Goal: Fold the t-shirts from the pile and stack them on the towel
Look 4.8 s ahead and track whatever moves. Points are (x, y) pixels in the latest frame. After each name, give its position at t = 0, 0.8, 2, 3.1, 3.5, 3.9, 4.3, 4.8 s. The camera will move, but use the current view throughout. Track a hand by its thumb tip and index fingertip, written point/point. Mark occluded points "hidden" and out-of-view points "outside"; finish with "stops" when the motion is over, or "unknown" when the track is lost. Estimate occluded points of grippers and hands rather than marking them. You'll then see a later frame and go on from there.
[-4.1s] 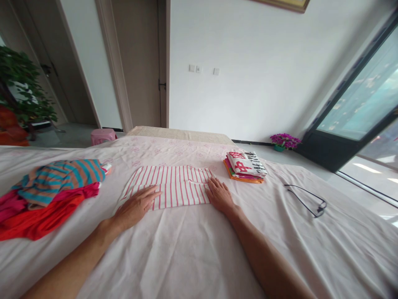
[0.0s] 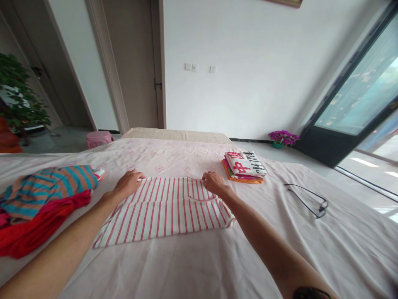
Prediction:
white t-shirt with red stripes: (170, 206) (168, 206) (171, 211) (170, 212) (169, 210) (169, 209) (167, 214) (166, 217)
left hand: (140, 180)/(144, 180) (136, 204)/(137, 200) (131, 213)/(136, 205) (135, 244)/(145, 218) (122, 200)/(126, 196) (140, 181)/(142, 174) (130, 188)/(132, 186) (115, 210)/(123, 210)
right hand: (208, 181)/(204, 181) (209, 203)/(211, 196) (222, 217)/(211, 210) (206, 241)/(199, 215) (220, 198)/(215, 195) (207, 180)/(203, 176) (211, 187)/(206, 187) (220, 199)/(211, 200)

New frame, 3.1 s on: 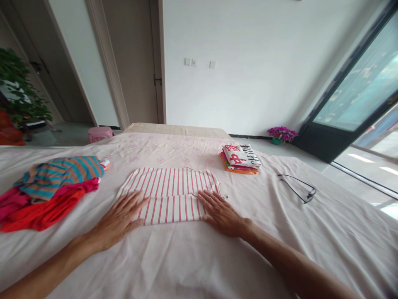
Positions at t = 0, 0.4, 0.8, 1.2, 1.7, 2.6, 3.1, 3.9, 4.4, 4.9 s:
white t-shirt with red stripes: (172, 195) (170, 195) (170, 195) (169, 198) (168, 200) (175, 175) (177, 177) stops
left hand: (141, 221)/(149, 200) (128, 185)/(131, 183) (143, 170)/(145, 164) (135, 175)/(137, 174) (123, 194)/(129, 194) (143, 162)/(142, 160) (178, 171)/(178, 166) (146, 174)/(144, 164) (153, 180)/(154, 170) (140, 174)/(138, 172)
right hand: (204, 218)/(198, 197) (217, 185)/(212, 182) (205, 170)/(202, 167) (209, 175)/(205, 176) (217, 186)/(209, 186) (212, 162)/(212, 162) (183, 173)/(185, 165) (207, 171)/(211, 164) (203, 178)/(205, 169) (224, 172)/(221, 170)

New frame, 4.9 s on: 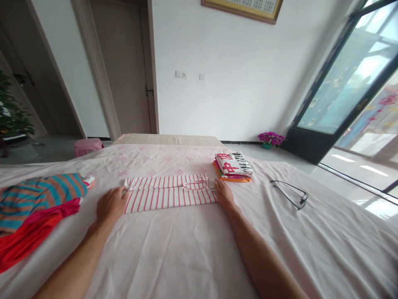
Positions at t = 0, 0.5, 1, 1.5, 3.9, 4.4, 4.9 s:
white t-shirt with red stripes: (169, 193) (169, 193) (169, 193) (169, 193) (168, 192) (181, 191) (185, 190)
left hand: (127, 191)/(126, 188) (118, 186)/(117, 193) (122, 187)/(121, 191) (122, 190)/(122, 190) (147, 180)/(144, 181) (175, 181)/(174, 179) (179, 174)/(179, 176)
right hand: (217, 182)/(214, 180) (216, 186)/(213, 183) (217, 187)/(213, 185) (221, 188)/(216, 180) (201, 187)/(197, 180) (204, 189)/(198, 181) (205, 189)/(199, 182)

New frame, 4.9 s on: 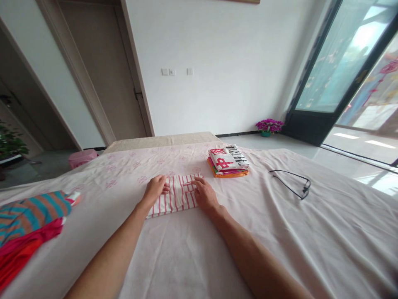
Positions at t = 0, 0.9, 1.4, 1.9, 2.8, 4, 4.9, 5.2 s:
white t-shirt with red stripes: (176, 194) (177, 194) (156, 199) hidden hidden (159, 202) (167, 196) (168, 196)
left hand: (167, 177)/(169, 180) (151, 187)/(146, 182) (139, 194)/(138, 195) unknown
right hand: (198, 190)/(190, 183) (209, 181)/(205, 176) (211, 184)/(206, 177) (206, 186)/(200, 182) (197, 188)/(192, 183) (166, 178)/(160, 186) unknown

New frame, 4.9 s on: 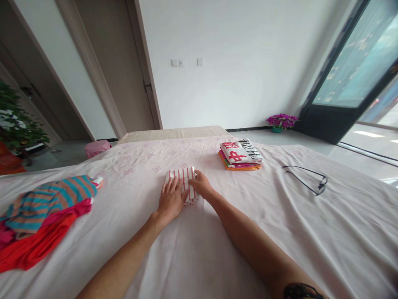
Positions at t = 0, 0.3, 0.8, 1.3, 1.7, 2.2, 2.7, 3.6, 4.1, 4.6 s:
white t-shirt with red stripes: (183, 184) (184, 185) (181, 188) (181, 188) (181, 188) (181, 188) (180, 190) stops
left hand: (186, 190)/(183, 180) (186, 191)/(185, 182) (176, 176)/(177, 171) (180, 185)/(177, 175) (185, 194)/(181, 181) (159, 193)/(161, 187) (165, 197)/(162, 188) stops

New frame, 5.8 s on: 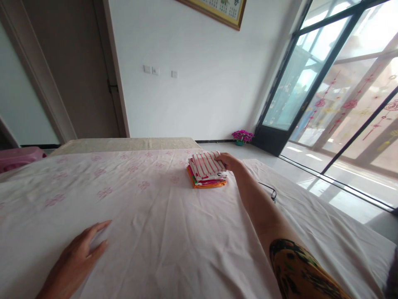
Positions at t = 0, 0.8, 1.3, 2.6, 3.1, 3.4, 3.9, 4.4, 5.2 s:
teal and orange striped t-shirt: hidden hidden hidden hidden outside (23, 237) (143, 206) stops

